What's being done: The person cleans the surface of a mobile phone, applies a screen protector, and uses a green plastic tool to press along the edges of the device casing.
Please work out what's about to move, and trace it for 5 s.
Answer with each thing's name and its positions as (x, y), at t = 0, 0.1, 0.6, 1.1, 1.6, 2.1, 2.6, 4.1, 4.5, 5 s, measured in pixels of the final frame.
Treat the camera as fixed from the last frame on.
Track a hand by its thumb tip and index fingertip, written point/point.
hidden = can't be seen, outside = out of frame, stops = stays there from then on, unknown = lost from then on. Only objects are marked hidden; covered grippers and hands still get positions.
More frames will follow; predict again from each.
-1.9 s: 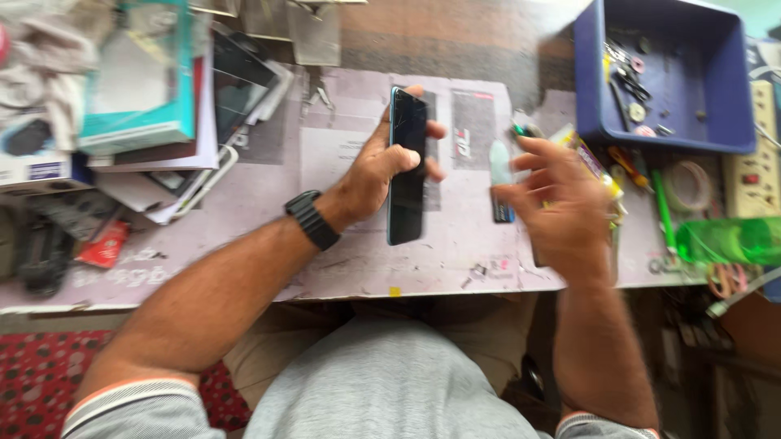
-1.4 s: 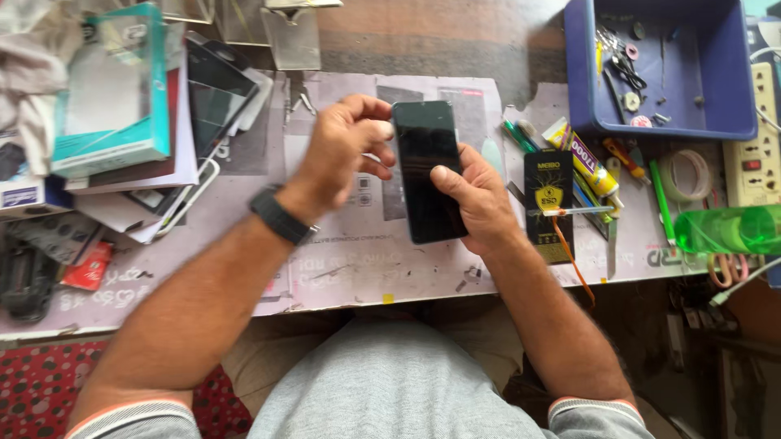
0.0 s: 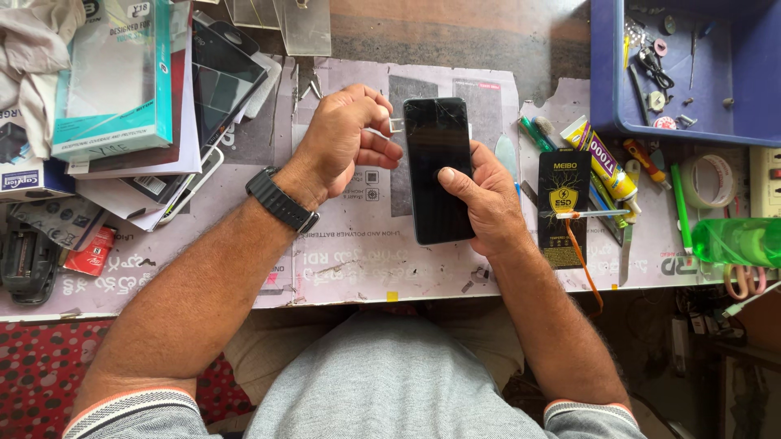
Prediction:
SIM card tray: (395, 126) (398, 123) (395, 123) (391, 128) (301, 163) hidden hidden (297, 167) stops
left hand: (381, 111)/(390, 112) (384, 109)/(390, 120) (389, 120)/(391, 130) (378, 121)/(381, 131) (281, 153)/(289, 156) (314, 151)/(307, 121) (432, 159)/(436, 65) (428, 163)/(418, 85) (426, 150)/(417, 83) (426, 117)/(406, 106)
right hand: (444, 171)/(440, 144) (447, 170)/(442, 145) (447, 170)/(441, 146) (447, 171)/(442, 147) (442, 165)/(438, 142) (455, 155)/(437, 150) (457, 146)/(434, 148) (443, 198)/(429, 150) (453, 193)/(433, 154) (466, 189)/(434, 175)

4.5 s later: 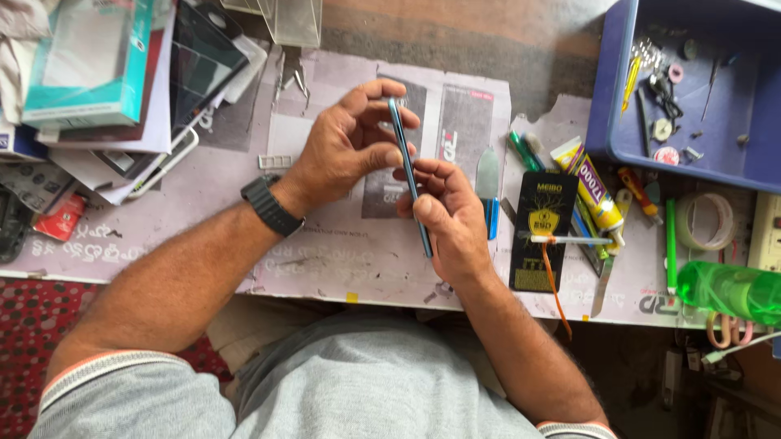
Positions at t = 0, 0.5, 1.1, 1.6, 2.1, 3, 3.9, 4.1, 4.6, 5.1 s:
teal smartphone: (410, 177) (410, 170) (400, 176) (398, 165) (376, 169) (370, 173) (382, 177) (391, 179) (392, 178) (396, 182)
metal pry blade with blue and black handle: (488, 194) (488, 194) (488, 194) (471, 206) (478, 193) (447, 160) (461, 169) (452, 181) (471, 180) (476, 180)
left hand: (400, 158)/(401, 92) (407, 126)/(392, 113) (405, 149)/(404, 121) (400, 130)/(397, 108) (392, 133)/(399, 116) (378, 122)/(403, 114) (377, 111)/(410, 119) (383, 128)/(401, 118) (386, 134)/(399, 125) (390, 145)/(399, 118)
right hand: (423, 203)/(415, 162) (438, 200)/(413, 183) (500, 203)/(516, 190) (483, 221)/(495, 210) (485, 194)/(494, 192) (441, 158)/(438, 150) (453, 161)/(456, 138) (416, 171)/(439, 147) (433, 162)/(459, 144) (438, 159)/(468, 139)

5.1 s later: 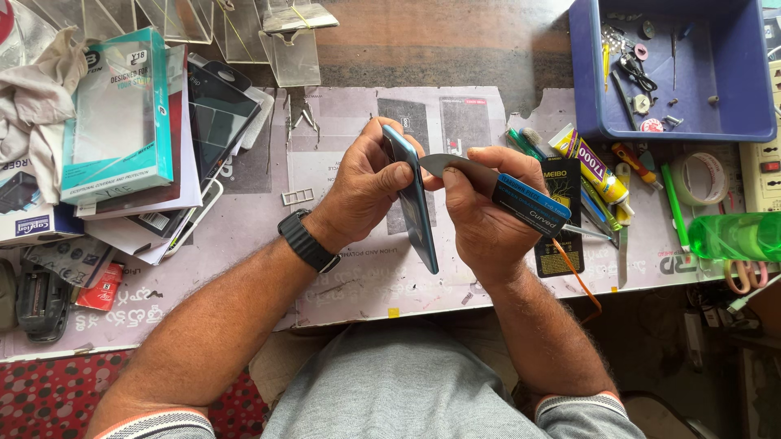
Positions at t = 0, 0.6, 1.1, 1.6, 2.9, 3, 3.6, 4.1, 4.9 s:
teal smartphone: (412, 199) (411, 197) (406, 192) (401, 186) (418, 202) (420, 206) (411, 197) stops
metal pry blade with blue and black handle: (494, 187) (491, 181) (473, 218) (475, 233) (513, 191) (510, 191) (542, 193) (555, 225) (537, 226)
left hand: (404, 166)/(402, 136) (402, 162)/(401, 139) (395, 150)/(398, 141) (388, 144)/(390, 136) (425, 236)/(436, 150) (419, 250)/(453, 168) (417, 217)/(451, 178) (418, 217)/(439, 166) (423, 218)/(440, 162)
right hand: (452, 172)/(480, 150) (452, 173)/(472, 154) (440, 192)/(461, 183) (446, 208)/(463, 196) (473, 208)/(481, 189) (471, 209)/(478, 190) (504, 193)/(516, 170) (508, 208)/(531, 192) (491, 212)/(511, 200)

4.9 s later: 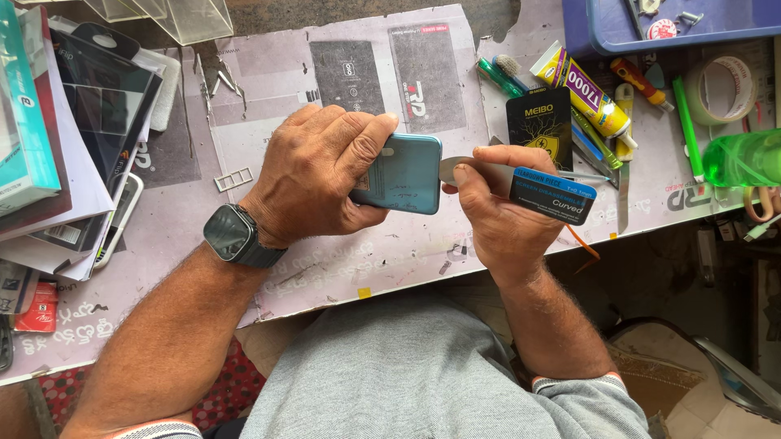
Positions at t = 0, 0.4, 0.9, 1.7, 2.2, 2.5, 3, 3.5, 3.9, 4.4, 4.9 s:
teal smartphone: (364, 169) (363, 170) (364, 170) (372, 176) (368, 180) (368, 180) (365, 147) (346, 132) (344, 140) (349, 149) (345, 147)
metal pry blade with blue and black handle: (515, 184) (513, 167) (510, 172) (510, 169) (505, 165) (503, 162) (528, 153) (424, 112) stops
black MEIBO screen protector card: (541, 140) (541, 140) (541, 140) (541, 140) (541, 140) (541, 140) (541, 140) (541, 140) (535, 146) (565, 135) (472, 211)
left hand: (386, 186)/(392, 119) (384, 188)/(392, 116) (383, 187)/(393, 120) (388, 195)/(397, 127) (380, 205)/(400, 137) (377, 203)/(397, 134) (388, 176)/(391, 99) (369, 153)/(378, 83) (365, 168)/(378, 94) stops
right hand: (463, 171)/(484, 154) (462, 166)/(475, 140) (468, 167)/(473, 152) (467, 161)/(477, 149) (458, 161)/(464, 150) (459, 160)/(467, 149) (485, 144)/(489, 138) (526, 138)/(584, 104) (524, 135)/(556, 88) (611, 89)/(632, 84) (483, 181)/(480, 159)

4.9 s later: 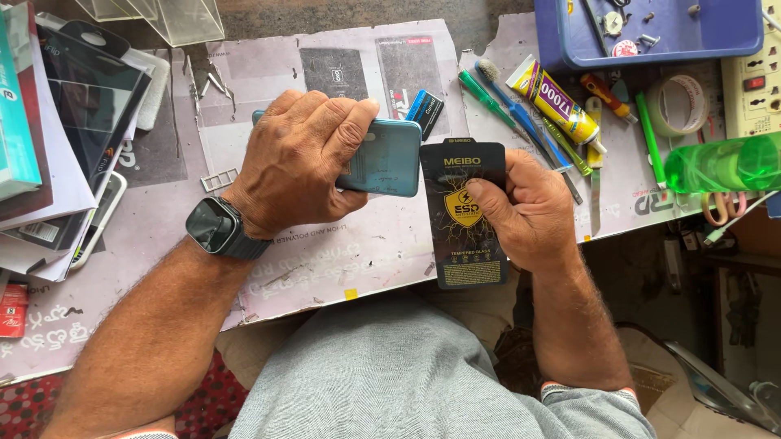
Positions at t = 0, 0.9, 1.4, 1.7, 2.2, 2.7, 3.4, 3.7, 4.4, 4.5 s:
teal smartphone: (342, 152) (354, 162) (356, 165) (356, 166) (353, 160) (353, 162) (367, 187) (360, 170) stops
black MEIBO screen protector card: (465, 212) (468, 216) (477, 216) (466, 212) (459, 193) (460, 191) (473, 174) (471, 186) (537, 124) (538, 124)
left hand: (362, 175)/(373, 104) (365, 183)/(396, 120) (370, 182)/(400, 125) (369, 185)/(392, 121) (368, 180)/(373, 114) (364, 180)/(373, 116) (380, 207)/(396, 141) (374, 188)/(383, 125) stops
right hand: (473, 186)/(470, 166) (444, 173)/(445, 163) (449, 175)/(450, 167) (444, 167)/(446, 162) (437, 168)/(447, 132) (434, 156)/(450, 136) (448, 142)/(465, 123) (451, 189)/(458, 148) (522, 106)/(553, 82) (523, 106)/(555, 81)

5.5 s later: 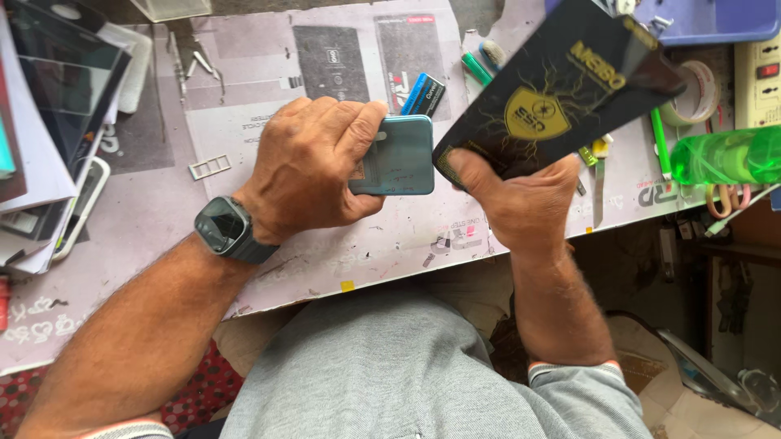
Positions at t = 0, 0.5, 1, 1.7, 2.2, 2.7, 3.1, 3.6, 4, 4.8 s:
teal smartphone: (356, 155) (364, 171) (368, 172) (364, 168) (370, 167) (374, 156) (376, 138) (378, 145) (375, 152) (372, 144)
black MEIBO screen protector card: (547, 107) (528, 146) (543, 122) (535, 140) (540, 156) (539, 122) (554, 139) (563, 153) (533, 146) (519, 98)
left hand: (376, 173)/(381, 107) (376, 194)/(390, 121) (379, 199)/(400, 132) (382, 192)/(402, 123) (378, 194)/(415, 125) (399, 158)/(421, 129) (405, 142)/(425, 109) (401, 149)/(420, 109) (392, 177)/(413, 102) (391, 175)/(398, 93)
right hand: (457, 155)/(472, 139) (446, 181)/(461, 165) (462, 177)/(475, 156) (452, 170)/(462, 162) (461, 176)/(475, 165) (481, 192)/(493, 148) (477, 177)/(491, 152) (482, 181)/(501, 157) (468, 185)/(480, 164) (450, 168)/(463, 149)

